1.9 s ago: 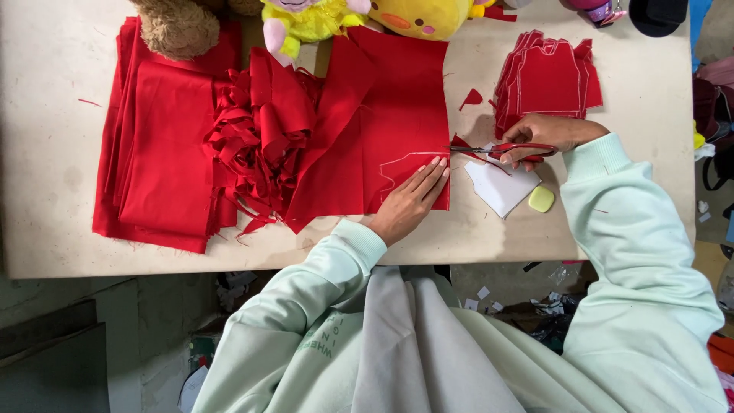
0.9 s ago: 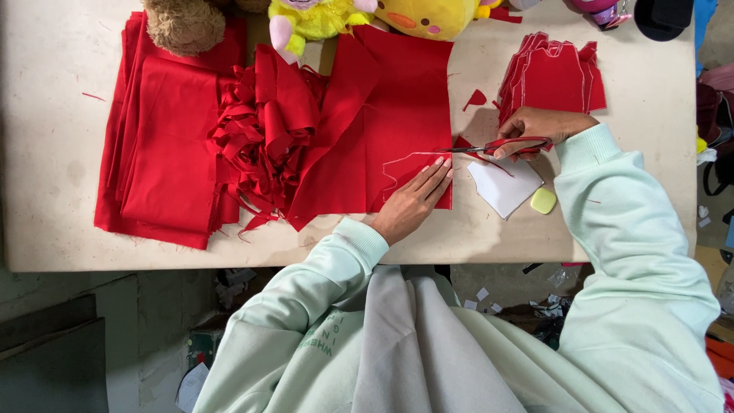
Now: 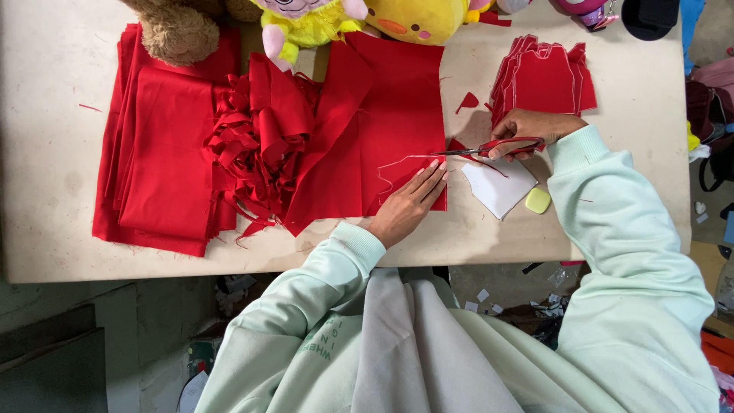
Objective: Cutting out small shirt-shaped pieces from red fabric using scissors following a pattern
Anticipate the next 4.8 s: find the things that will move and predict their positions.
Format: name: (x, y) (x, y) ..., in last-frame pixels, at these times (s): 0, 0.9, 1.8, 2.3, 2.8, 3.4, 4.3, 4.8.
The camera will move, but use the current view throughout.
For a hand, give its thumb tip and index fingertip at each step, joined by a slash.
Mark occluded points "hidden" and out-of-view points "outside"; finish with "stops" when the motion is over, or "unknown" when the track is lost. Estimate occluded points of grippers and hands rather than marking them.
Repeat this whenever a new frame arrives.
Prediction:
red-handled scissors: (484, 150) (486, 149) (481, 151) (475, 152) (475, 152) (472, 154) (466, 152) (465, 153)
left hand: (413, 177)/(439, 164) (422, 177)/(445, 165) (430, 198)/(449, 182) (427, 195)/(449, 182) (424, 192)/(448, 180) (423, 196)/(450, 183) (422, 197)/(450, 186) (419, 189)/(451, 183)
right hand: (492, 158)/(499, 157) (492, 160)/(500, 155) (490, 161)/(496, 162) (481, 159)/(486, 165) (478, 158)/(485, 166) (480, 164)/(489, 165) (473, 161)/(478, 166) (474, 164)/(479, 165)

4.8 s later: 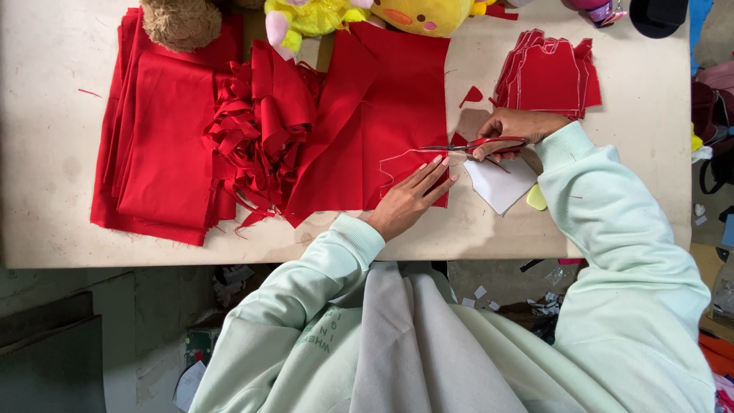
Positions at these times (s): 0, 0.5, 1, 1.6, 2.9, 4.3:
red-handled scissors: (468, 147) (458, 146) (458, 145) (458, 144) (450, 146) (442, 147)
right hand: (477, 158)/(482, 160) (468, 156)/(474, 161) (466, 151)/(472, 155) (465, 158)/(476, 156) (453, 154)/(463, 159) (443, 156)/(454, 159)

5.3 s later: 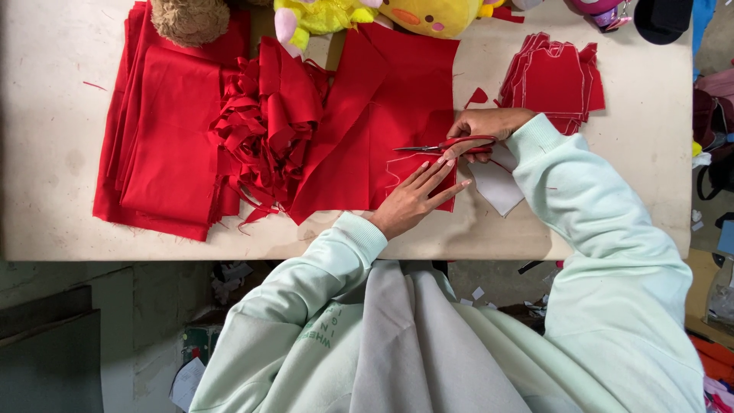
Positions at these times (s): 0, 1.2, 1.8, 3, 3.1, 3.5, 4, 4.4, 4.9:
left hand: (433, 197)/(464, 185) (433, 199)/(465, 186) (433, 198)/(465, 186) (434, 200)/(466, 187) (436, 201)/(466, 187) (445, 227)/(458, 199) (377, 200)/(378, 172) (380, 200)/(380, 170) (385, 201)/(388, 167)
right hand: (446, 161)/(457, 161) (440, 163)/(455, 160) (434, 158)/(451, 157) (430, 157)/(451, 156) (432, 160)/(451, 159) (450, 171)/(467, 167) (451, 174)/(459, 162) (451, 170)/(459, 158) (447, 158)/(453, 143)

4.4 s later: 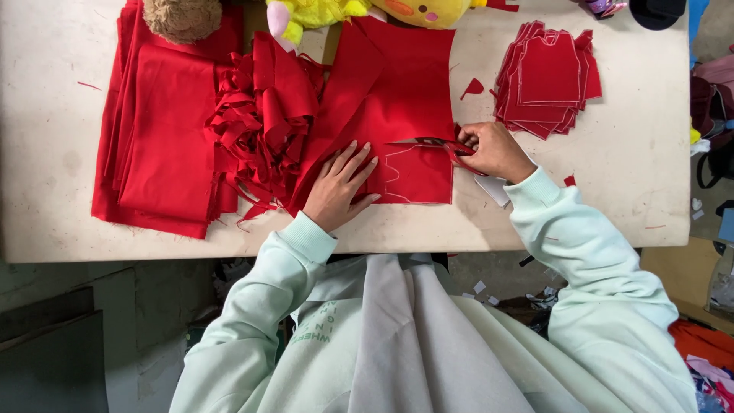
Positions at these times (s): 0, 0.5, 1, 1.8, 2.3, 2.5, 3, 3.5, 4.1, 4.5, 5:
red-handled scissors: (447, 146) (446, 142) (488, 119) (445, 161) (450, 164) (439, 189) (426, 232) (426, 225) (428, 204) (423, 204) (420, 204)
left hand: (378, 194)/(377, 163) (383, 194)/(384, 161) (402, 189)/(397, 152) (398, 190)/(396, 156) (333, 142)/(343, 124) (385, 206)/(392, 164) (380, 185)/(393, 174) (394, 161)/(389, 171) (400, 174)/(399, 180) (397, 179)/(399, 180) (395, 181)/(398, 182)
right hand: (448, 162)/(456, 150) (444, 150)/(449, 135) (476, 133)/(489, 125) (441, 158)/(437, 177) (456, 151)/(442, 183) (449, 174)/(423, 209) (435, 220)/(416, 258) (429, 219)/(418, 249) (431, 198)/(421, 227) (427, 198)/(417, 225) (422, 200)/(414, 224)

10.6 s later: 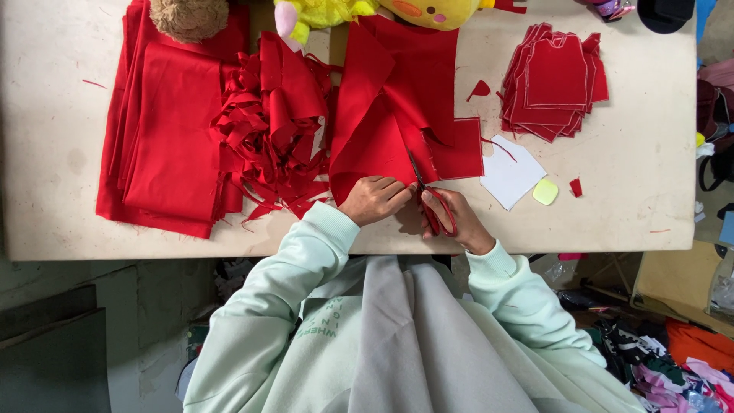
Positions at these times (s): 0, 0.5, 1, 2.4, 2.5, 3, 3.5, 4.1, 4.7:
red-handled scissors: (425, 194) (423, 192) (423, 192) (419, 183) stops
right hand: (424, 191)/(422, 215) (420, 191)/(419, 213) (419, 190)/(418, 211) (414, 179)/(414, 206) stops

